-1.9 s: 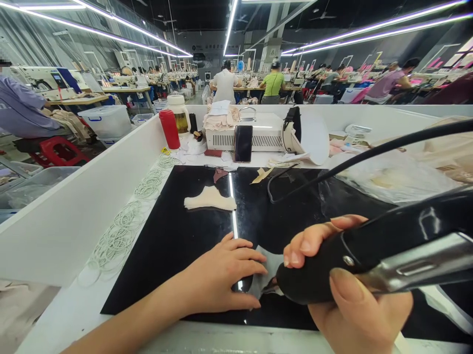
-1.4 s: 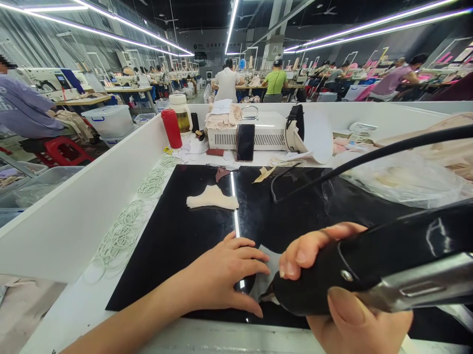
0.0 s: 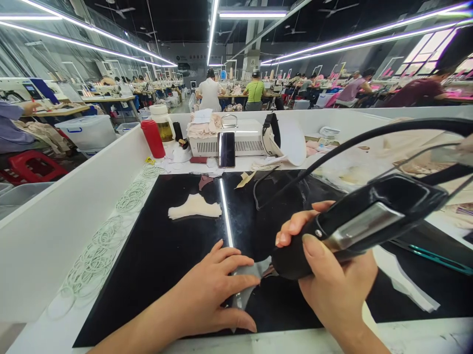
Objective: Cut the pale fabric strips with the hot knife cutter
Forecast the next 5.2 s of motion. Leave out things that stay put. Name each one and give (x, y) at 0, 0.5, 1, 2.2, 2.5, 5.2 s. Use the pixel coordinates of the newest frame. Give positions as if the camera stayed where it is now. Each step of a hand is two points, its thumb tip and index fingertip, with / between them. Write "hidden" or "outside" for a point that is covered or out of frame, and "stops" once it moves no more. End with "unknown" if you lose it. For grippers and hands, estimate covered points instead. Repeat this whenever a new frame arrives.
black hot knife cutter: (356, 224) (366, 222) (375, 217) (363, 189) stops
translucent pale fabric piece: (251, 276) (252, 276) (252, 276) (248, 276) (233, 268) hidden
left hand: (261, 340)/(261, 284) (259, 340)/(261, 285) (258, 336)/(261, 286) (235, 269)/(238, 272) (228, 255)/(227, 255) (273, 290)/(282, 288)
right hand: (304, 229)/(318, 212) (307, 224)/(327, 209) (318, 219)/(340, 205) unknown

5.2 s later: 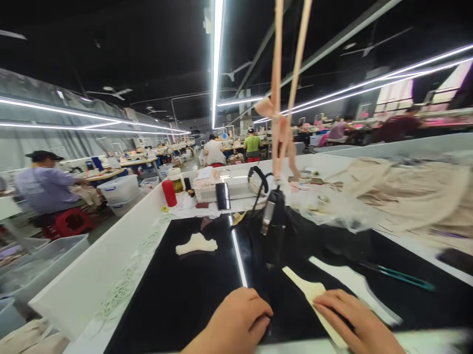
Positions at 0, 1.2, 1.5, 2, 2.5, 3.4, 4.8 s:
translucent pale fabric piece: hidden hidden (324, 274) (346, 267) (282, 316) (248, 311) (231, 320)
left hand: (266, 323)/(275, 321) (318, 340)/(315, 313) (325, 348)/(316, 315) (320, 335)/(318, 321) (282, 296)/(280, 309) (243, 293)/(242, 301) (229, 292)/(224, 298)

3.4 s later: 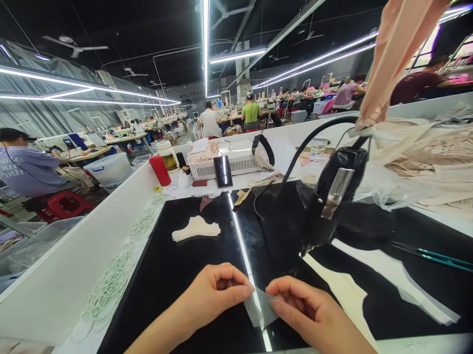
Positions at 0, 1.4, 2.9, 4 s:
translucent pale fabric piece: (260, 308) (242, 324) (249, 281) (249, 281)
left hand: (255, 292)/(252, 298) (238, 293)/(231, 296) (236, 297)/(240, 283) (236, 296)/(240, 284)
right hand: (267, 300)/(266, 301) (258, 316)/(255, 328) (366, 262)/(362, 260) (363, 253)/(363, 262)

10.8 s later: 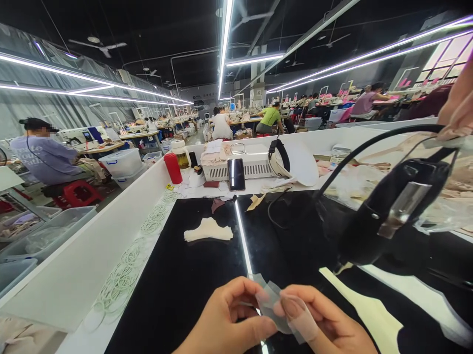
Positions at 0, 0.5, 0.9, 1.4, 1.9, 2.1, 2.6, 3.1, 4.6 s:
black hot knife cutter: (392, 211) (392, 211) (392, 211) (392, 211) (392, 211) (392, 211) (392, 211) (392, 211) (379, 220)
translucent pale fabric piece: (281, 308) (268, 328) (265, 301) (259, 290) (259, 293) (259, 294) (259, 293) (261, 292) (277, 311)
left hand: (279, 326)/(269, 303) (281, 317)/(269, 325) (264, 291)/(260, 289) (247, 286)/(244, 292) (248, 291)/(244, 296) (249, 291)/(244, 296) (245, 291)/(244, 294) (262, 295)/(264, 296) (280, 326)/(271, 310)

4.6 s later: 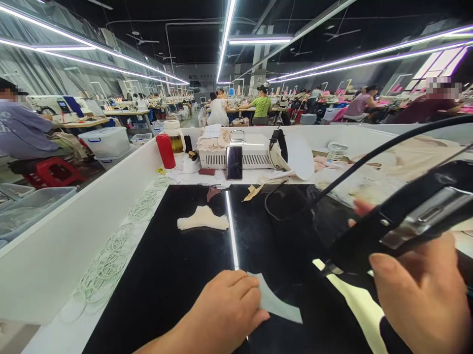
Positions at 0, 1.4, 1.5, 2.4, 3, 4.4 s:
black hot knife cutter: (403, 218) (315, 220) (313, 220) (306, 219) (322, 218) (424, 269)
left hand: (275, 315)/(265, 298) (273, 316)/(261, 301) (273, 315)/(261, 300) (275, 318)/(261, 299) (273, 316)/(260, 303) (267, 308)/(264, 299)
right hand: (362, 237)/(384, 202) (282, 231)/(293, 213) (280, 231)/(292, 215) (277, 230)/(287, 209) (289, 231)/(298, 208) (380, 286)/(363, 243)

